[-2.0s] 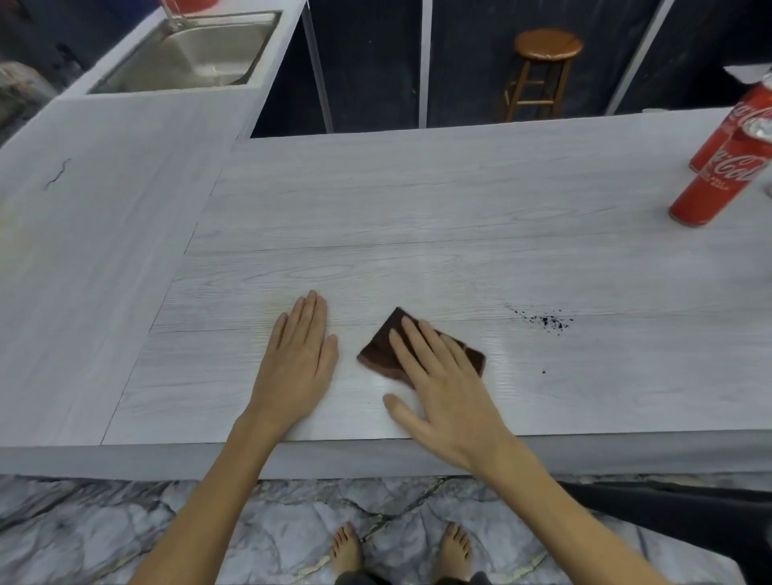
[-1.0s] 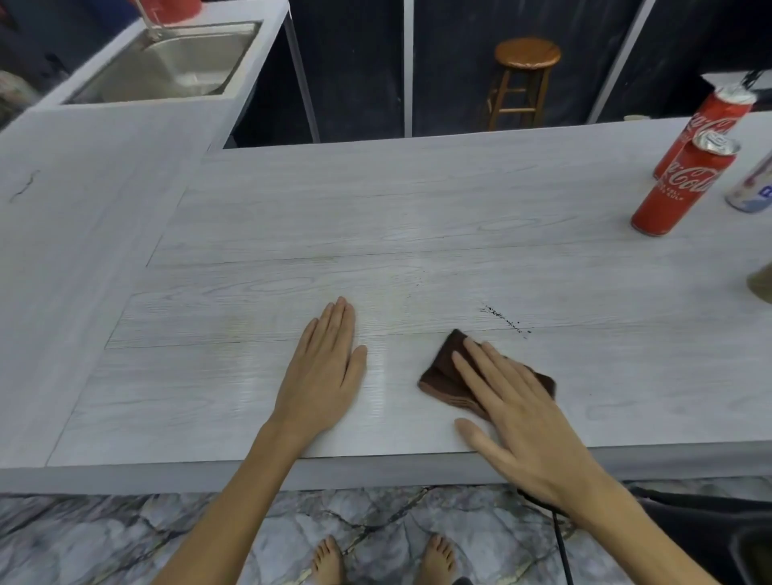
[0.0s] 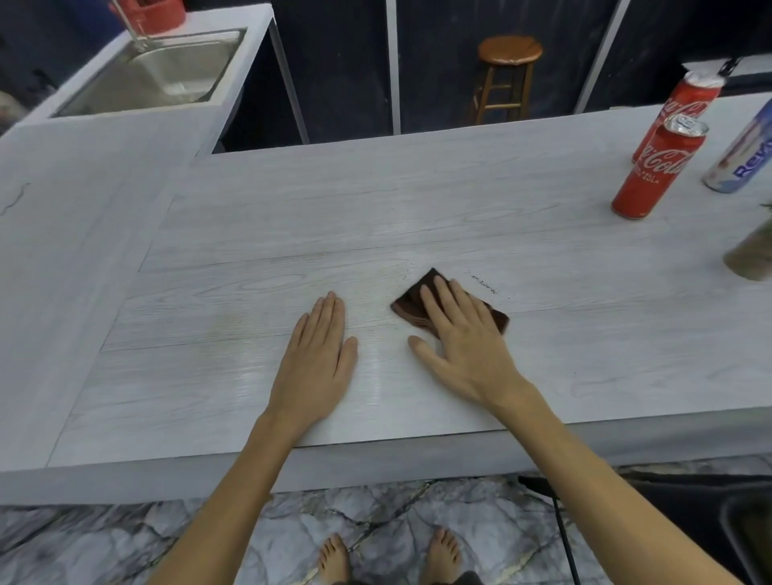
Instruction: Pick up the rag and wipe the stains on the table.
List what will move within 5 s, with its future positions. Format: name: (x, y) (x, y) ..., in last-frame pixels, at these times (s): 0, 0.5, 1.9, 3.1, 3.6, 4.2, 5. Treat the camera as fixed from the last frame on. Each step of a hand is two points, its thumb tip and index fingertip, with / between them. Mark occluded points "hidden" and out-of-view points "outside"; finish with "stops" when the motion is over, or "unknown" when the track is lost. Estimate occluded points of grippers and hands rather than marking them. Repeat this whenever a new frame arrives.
dark brown folded rag: (446, 305) (524, 310) (456, 379) (421, 286) (423, 353) (384, 372) (298, 333)
left hand: (347, 337)/(333, 297) (347, 336)/(333, 296) (346, 338)/(332, 298) (305, 325)/(298, 290) (304, 325)/(297, 290) (302, 324)/(295, 288) (219, 326)/(212, 291)
right hand: (414, 336)/(429, 285) (490, 338)/(513, 285) (435, 425)/(431, 360) (392, 310)/(405, 267) (403, 388)/(404, 330) (364, 411)/(364, 349) (267, 373)/(280, 319)

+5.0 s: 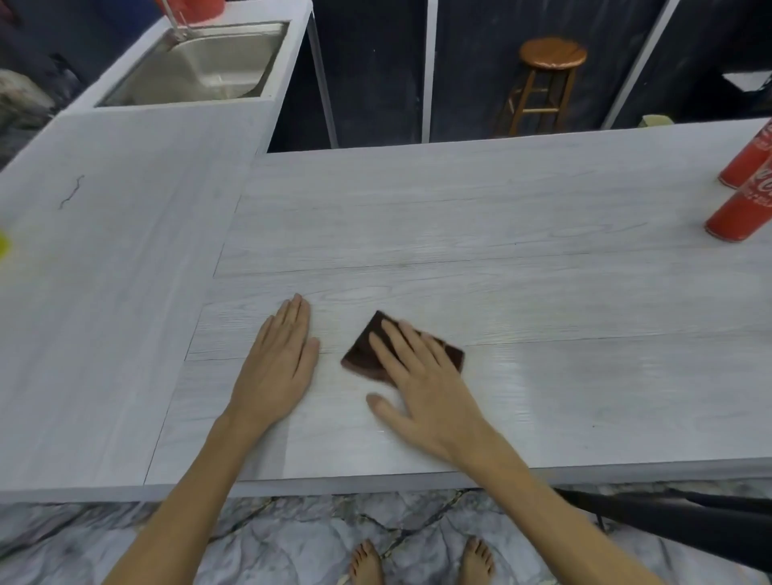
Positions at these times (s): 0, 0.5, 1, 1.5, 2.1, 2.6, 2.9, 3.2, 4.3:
dark brown folded rag: (401, 351) (418, 309) (415, 339) (353, 316) (339, 310) (362, 324) (306, 370) (370, 357) (295, 400)
left hand: (311, 339)/(300, 301) (311, 339)/(299, 301) (308, 339)/(297, 301) (250, 344)/(241, 307) (238, 352)/(226, 311) (237, 352)/(225, 312) (238, 351)/(227, 311) (237, 352)/(226, 313) (266, 400)/(276, 363)
right hand: (371, 393)/(378, 335) (383, 337)/(401, 288) (385, 372)/(397, 314) (317, 351)/(334, 296) (303, 343)/(324, 292) (333, 351)/(349, 302) (272, 416)/(285, 352) (342, 389)/(353, 333) (312, 412)/(321, 373)

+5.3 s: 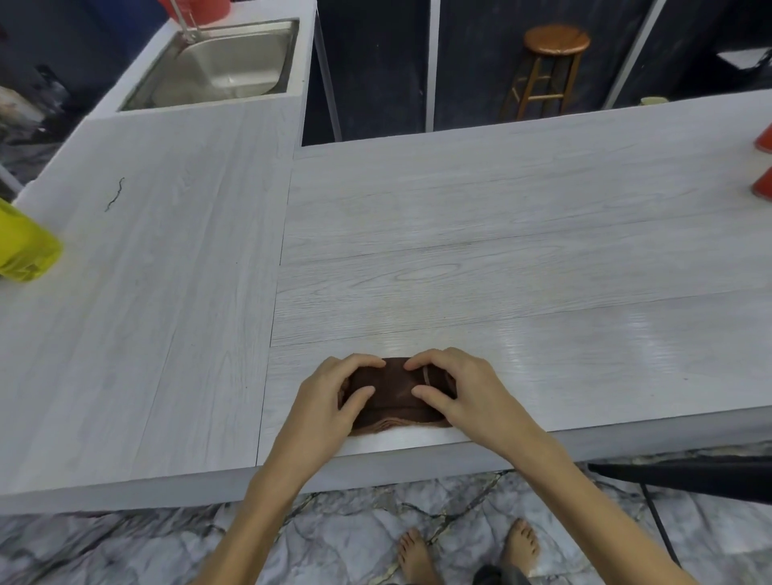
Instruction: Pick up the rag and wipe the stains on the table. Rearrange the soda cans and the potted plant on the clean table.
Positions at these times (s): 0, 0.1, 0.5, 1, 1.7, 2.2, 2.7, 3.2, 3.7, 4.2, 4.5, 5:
dark brown folded rag: (397, 394) (397, 396) (424, 396) (557, 387) outside outside outside outside outside hidden hidden hidden
left hand: (371, 386)/(384, 364) (370, 384)/(384, 368) (397, 394)/(401, 359) (528, 393)/(530, 336) outside outside outside outside outside outside outside outside
right hand: (415, 388)/(406, 365) (416, 389)/(406, 367) (444, 389)/(432, 360) (568, 404)/(570, 355) outside outside outside outside outside outside outside outside

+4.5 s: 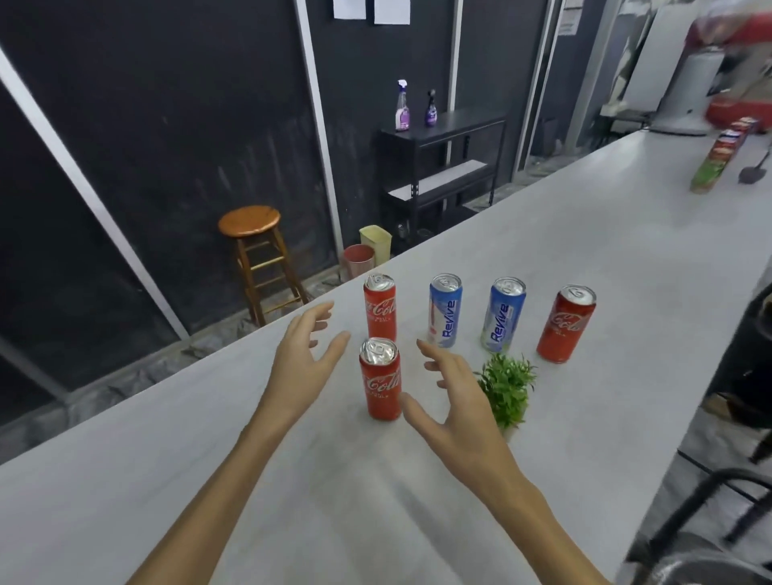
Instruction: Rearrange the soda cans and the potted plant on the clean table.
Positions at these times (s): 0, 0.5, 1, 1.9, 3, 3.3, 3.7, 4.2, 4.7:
red Coca-Cola can: (381, 309) (381, 309) (380, 310) (176, 447) outside outside outside outside outside
red Coca-Cola can: (382, 380) (382, 380) (385, 377) (258, 483) outside outside outside outside outside
left hand: (346, 330)/(333, 301) (383, 309)/(371, 263) (389, 314)/(384, 280) (183, 455)/(146, 407) outside outside outside outside outside
right hand: (400, 394)/(419, 338) (367, 383)/(393, 323) (370, 385)/(380, 344) (234, 513)/(232, 454) outside outside outside outside outside

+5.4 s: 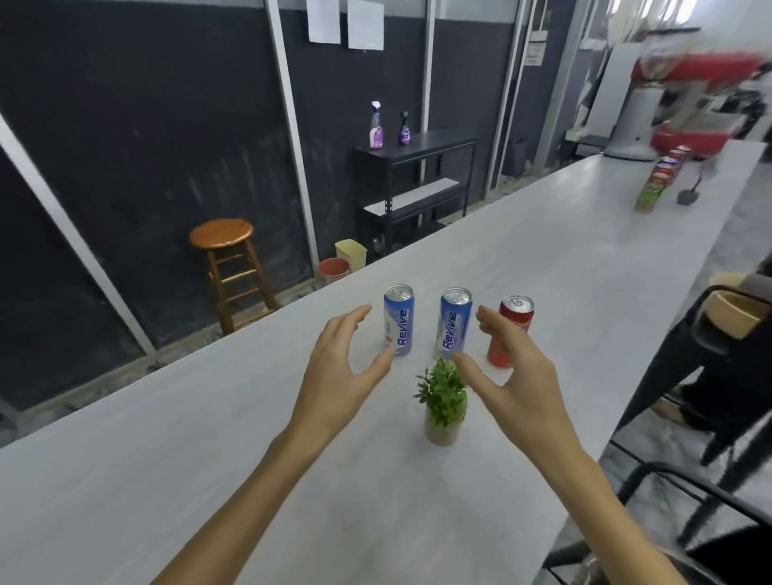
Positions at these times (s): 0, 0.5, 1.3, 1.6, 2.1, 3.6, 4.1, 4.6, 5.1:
blue Revive can: (399, 320) (399, 320) (391, 319) (355, 323) (161, 460) outside outside outside outside
blue Revive can: (454, 322) (454, 322) (441, 322) (413, 312) (261, 416) outside outside stops
left hand: (391, 346)/(369, 303) (415, 307)/(389, 271) (408, 315)/(392, 292) (374, 314)/(353, 288) (180, 446)/(147, 410) outside outside outside outside
right hand: (454, 357)/(477, 311) (440, 315)/(464, 277) (432, 316)/(444, 287) (403, 310)/(413, 274) (234, 433)/(246, 374) outside/(14, 551) outside/(33, 531) outside/(70, 506) outside/(255, 486)

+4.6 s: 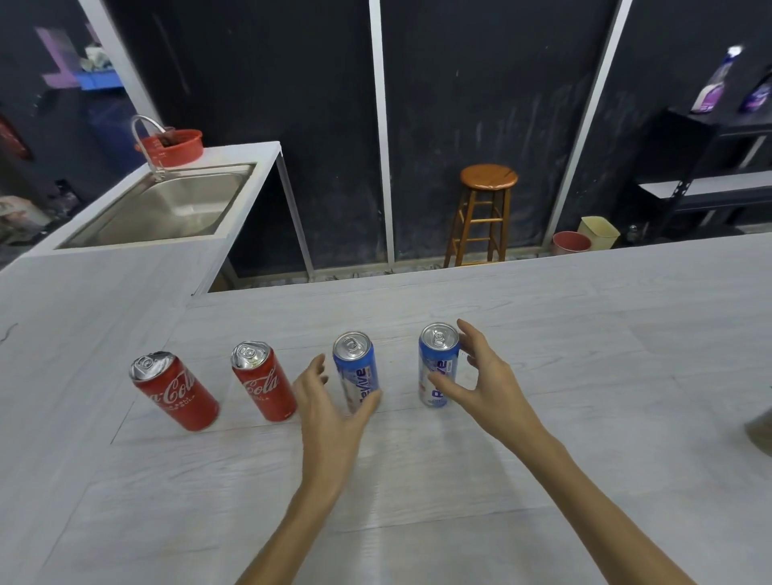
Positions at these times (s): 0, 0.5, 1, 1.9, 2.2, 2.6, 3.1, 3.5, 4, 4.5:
red Coca-Cola can: outside outside outside outside outside outside outside outside (627, 344) (561, 365)
left hand: (380, 395)/(327, 359) (508, 456)/(504, 423) (665, 425)/(656, 392) (734, 356)/(720, 333) (739, 350)/(721, 325) (738, 350)/(721, 324) (706, 332)/(687, 304) (638, 336)/(615, 307) (544, 379)/(521, 347) (509, 458)/(488, 416)
right hand: (433, 374)/(459, 320) (562, 424)/(597, 375) outside outside outside outside outside outside (621, 347)/(648, 307) (555, 372)/(578, 331)

